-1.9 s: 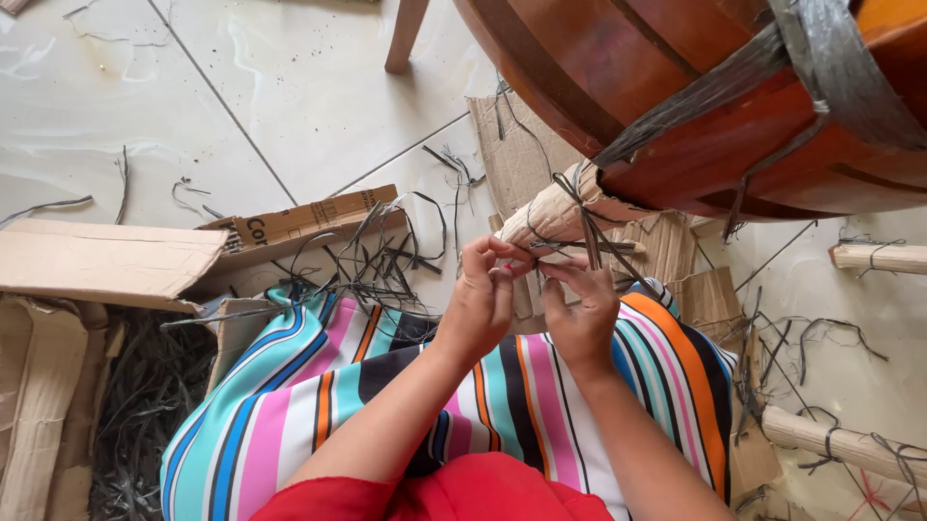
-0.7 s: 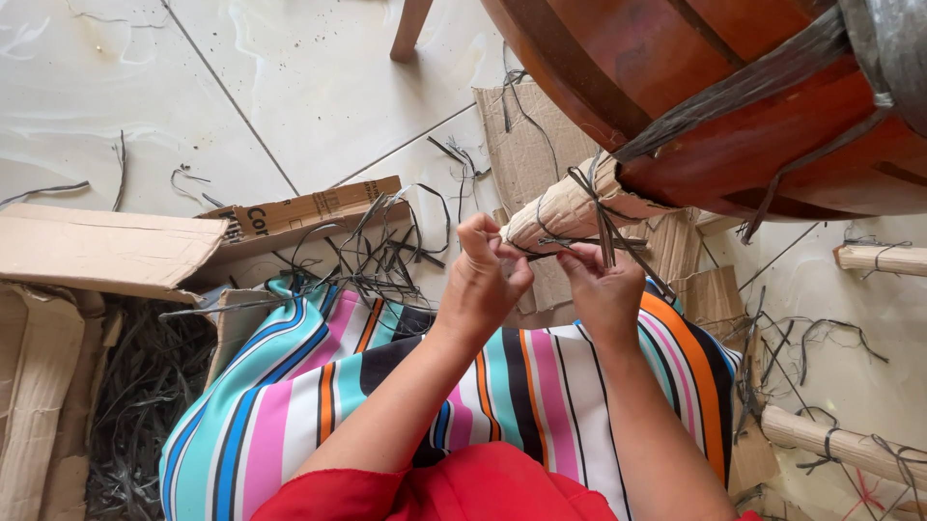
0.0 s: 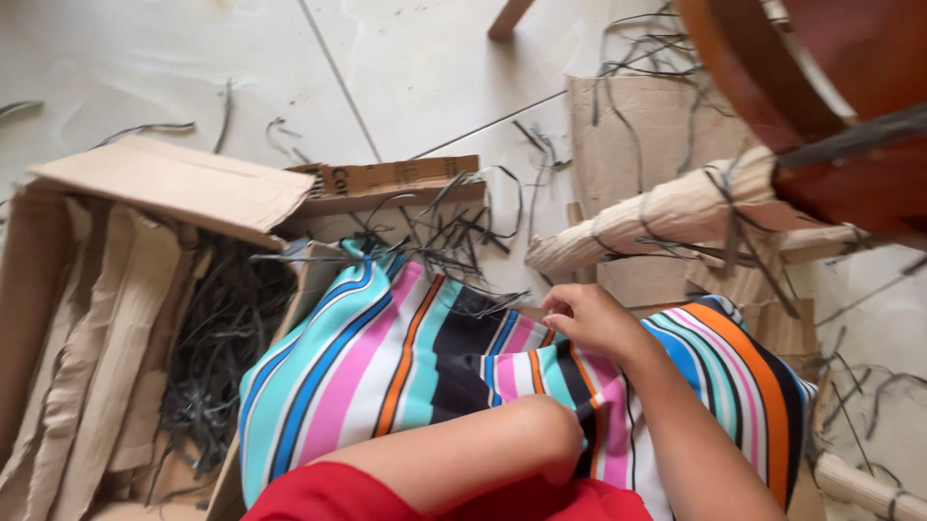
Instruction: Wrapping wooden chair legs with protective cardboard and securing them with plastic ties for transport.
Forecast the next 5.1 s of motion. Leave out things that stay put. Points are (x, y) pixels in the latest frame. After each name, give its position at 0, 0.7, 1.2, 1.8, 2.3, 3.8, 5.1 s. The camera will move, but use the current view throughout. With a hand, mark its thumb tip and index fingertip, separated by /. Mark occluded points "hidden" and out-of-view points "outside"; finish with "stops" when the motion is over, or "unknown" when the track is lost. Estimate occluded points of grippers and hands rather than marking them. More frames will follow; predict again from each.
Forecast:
black plastic tie: hidden hidden (582, 291) (588, 279) (656, 258) (565, 276) (566, 278)
left hand: (552, 476)/(556, 455) (535, 365)/(534, 329) (533, 278)/(533, 296) (485, 292)/(494, 287) (562, 219)/(578, 155) (571, 287)/(563, 282) (560, 293)/(563, 298)
right hand: (550, 320)/(544, 311) (532, 294)/(498, 273) (630, 323)/(633, 303) (676, 298)/(666, 300) (696, 230)/(694, 223) (548, 299)/(546, 328) (573, 280)/(562, 312)

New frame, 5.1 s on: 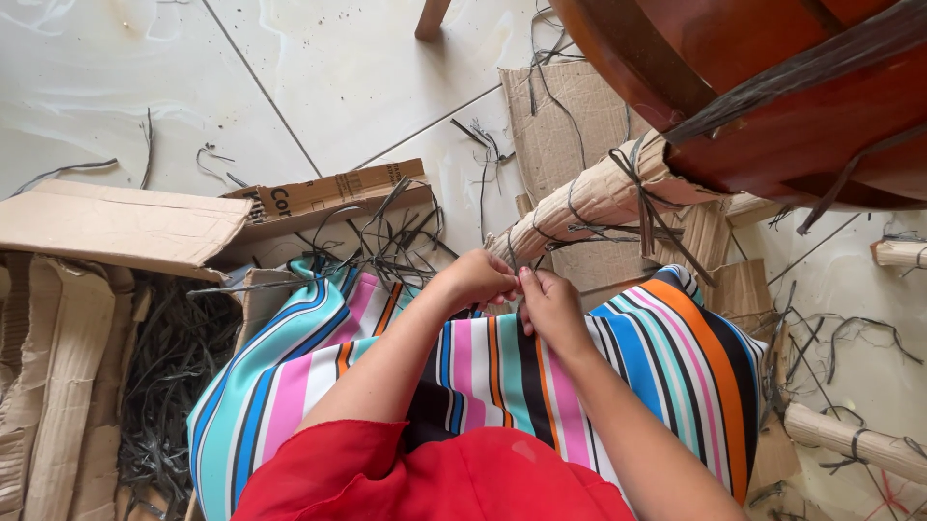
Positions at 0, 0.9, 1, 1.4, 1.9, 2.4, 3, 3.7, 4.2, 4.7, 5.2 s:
left hand: (514, 282)/(518, 286) (532, 287)/(527, 293) (528, 289)/(526, 295) (496, 261)/(504, 276) (511, 246)/(513, 256) (528, 267)/(525, 262) (534, 267)/(525, 256) (532, 277)/(527, 262) (527, 259)/(525, 262) (522, 263)/(522, 268) (515, 262)/(526, 256)
right hand: (523, 267)/(517, 300) (538, 277)/(542, 302) (538, 281)/(540, 304) (557, 251)/(567, 272) (555, 255)/(567, 279) (556, 258)/(572, 280) (543, 284)/(554, 297) (552, 267)/(561, 278) (538, 276)/(531, 266) (524, 261)/(536, 256) (530, 265)/(545, 257)

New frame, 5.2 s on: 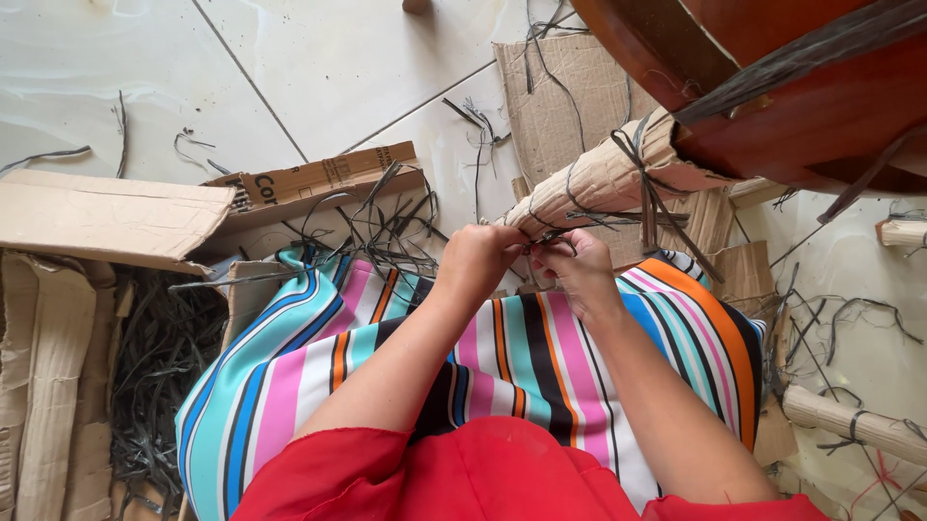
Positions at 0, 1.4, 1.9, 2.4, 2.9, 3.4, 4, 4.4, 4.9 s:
wooden chair: (771, 84) (771, 84) (771, 84) (771, 84) outside outside outside outside outside
left hand: (513, 248)/(524, 242) (506, 260)/(509, 256) (491, 244)/(494, 223) (486, 73)/(516, 55) outside (639, 6)/outside (752, 124)/(739, 39) (748, 153)/(743, 77) (503, 173)/(498, 142)
right hand: (529, 250)/(544, 242) (545, 237)/(541, 245) (555, 262)/(552, 255) (792, 269)/(708, 212) (826, 166)/(771, 198) outside outside outside (609, 59)/(613, 3)

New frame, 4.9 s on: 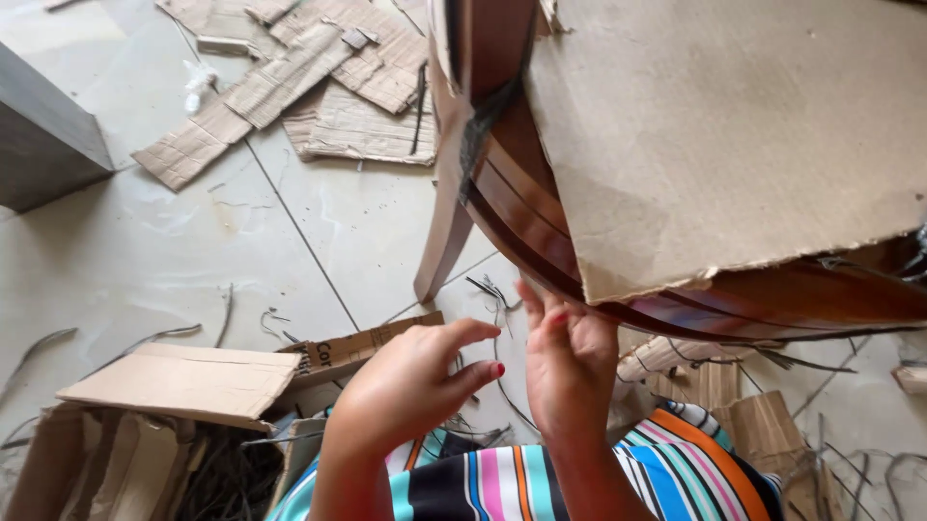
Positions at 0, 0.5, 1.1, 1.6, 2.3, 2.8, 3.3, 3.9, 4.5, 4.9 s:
wooden chair: (695, 166) (694, 170) (712, 156) (695, 170) (694, 194) stops
folded printed cardboard strip: (359, 347) (359, 347) (359, 347) (359, 347) (359, 347) (359, 347) (324, 417) (342, 429) (363, 392) (403, 374)
left hand: (498, 370)/(497, 342) (462, 298)/(437, 233) (500, 290)/(504, 250) (511, 349)/(498, 289) (624, 390)/(566, 324) outside outside outside (446, 409)/(439, 394) (413, 368)/(416, 360)
right hand: (554, 308)/(557, 270) (601, 339)/(583, 303) (665, 376)/(634, 313) (685, 414)/(666, 356) (823, 413)/(791, 405) (556, 450)/(555, 443) (405, 437)/(396, 423) (459, 437)/(461, 431) (483, 436)/(480, 433) (444, 481)/(440, 467)

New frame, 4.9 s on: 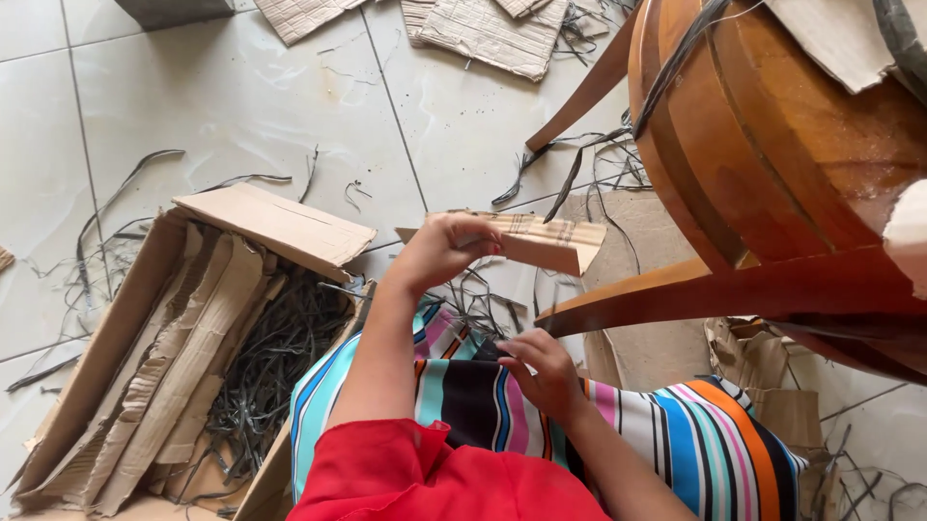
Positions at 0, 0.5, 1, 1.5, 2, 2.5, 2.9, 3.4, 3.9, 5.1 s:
folded printed cardboard strip: (507, 240) (531, 262) (598, 349) (647, 345) (635, 308) (658, 308) (658, 308) (661, 306) (658, 305) (661, 298)
black plastic tie: hidden (507, 341) (608, 359) (633, 338) (634, 325) (644, 411) (619, 354) (639, 330) (622, 383) (671, 379)
left hand: (500, 249)/(505, 242) (525, 250)/(527, 262) (592, 294)/(578, 326) (630, 328)/(616, 288) (633, 296)/(620, 254) (638, 350)/(658, 413) (631, 343)/(653, 360) (635, 311)/(657, 315) (648, 328)/(656, 316) (671, 321)/(655, 247)
right hand: (497, 357)/(496, 345) (521, 365)/(504, 335) (623, 373)/(642, 344) (646, 338)/(638, 355) (642, 325)/(650, 330) (678, 462)/(667, 446) (664, 400)/(672, 364) (694, 321)/(683, 339) (662, 377)/(657, 370) (707, 415)/(695, 389)

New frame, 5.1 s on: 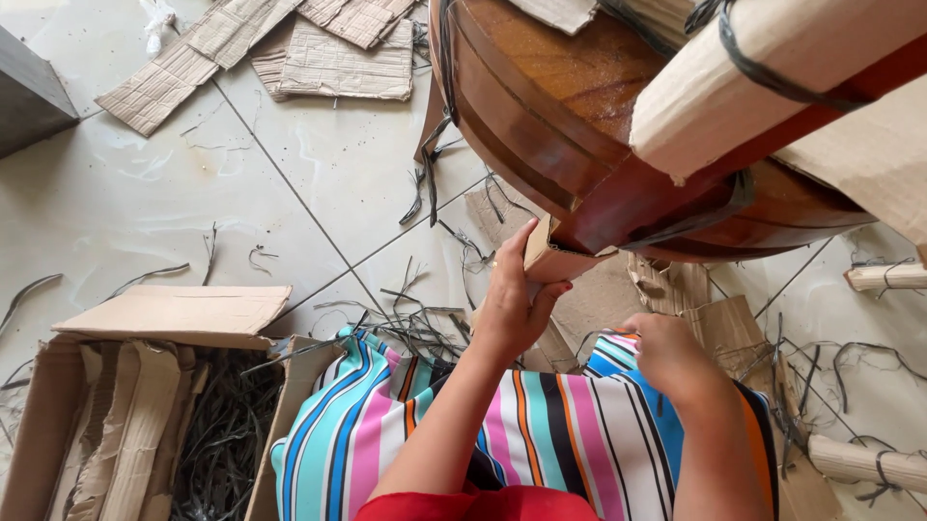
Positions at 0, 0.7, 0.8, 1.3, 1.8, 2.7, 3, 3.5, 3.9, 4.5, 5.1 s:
folded printed cardboard strip: (550, 263) (550, 260) (549, 260) (554, 276) (540, 278) (570, 246) (568, 246) (564, 243) (553, 248) stops
black plastic tie: (605, 333) (620, 266) (624, 257) (582, 252) (505, 247) (586, 273) (607, 270) (595, 268) (587, 274) (587, 280) (581, 262)
left hand: (569, 281)/(530, 219) (581, 276)/(529, 216) (588, 279)/(525, 212) (540, 238)/(559, 226) (530, 235)/(532, 216) (570, 277)/(573, 268) (575, 280)/(595, 268) (573, 281)/(584, 274) (566, 275)/(573, 284) (574, 289)/(580, 297) (553, 254)/(541, 257)
right hand: (645, 354)/(629, 334) (642, 280)/(618, 282) (641, 272)/(623, 267) (598, 258)/(587, 274) (578, 276)/(579, 261) (633, 240)/(614, 258) (616, 297)/(603, 295) (597, 301)/(599, 281) (597, 287)/(603, 276) (608, 290)/(597, 279) (628, 272)/(606, 300)

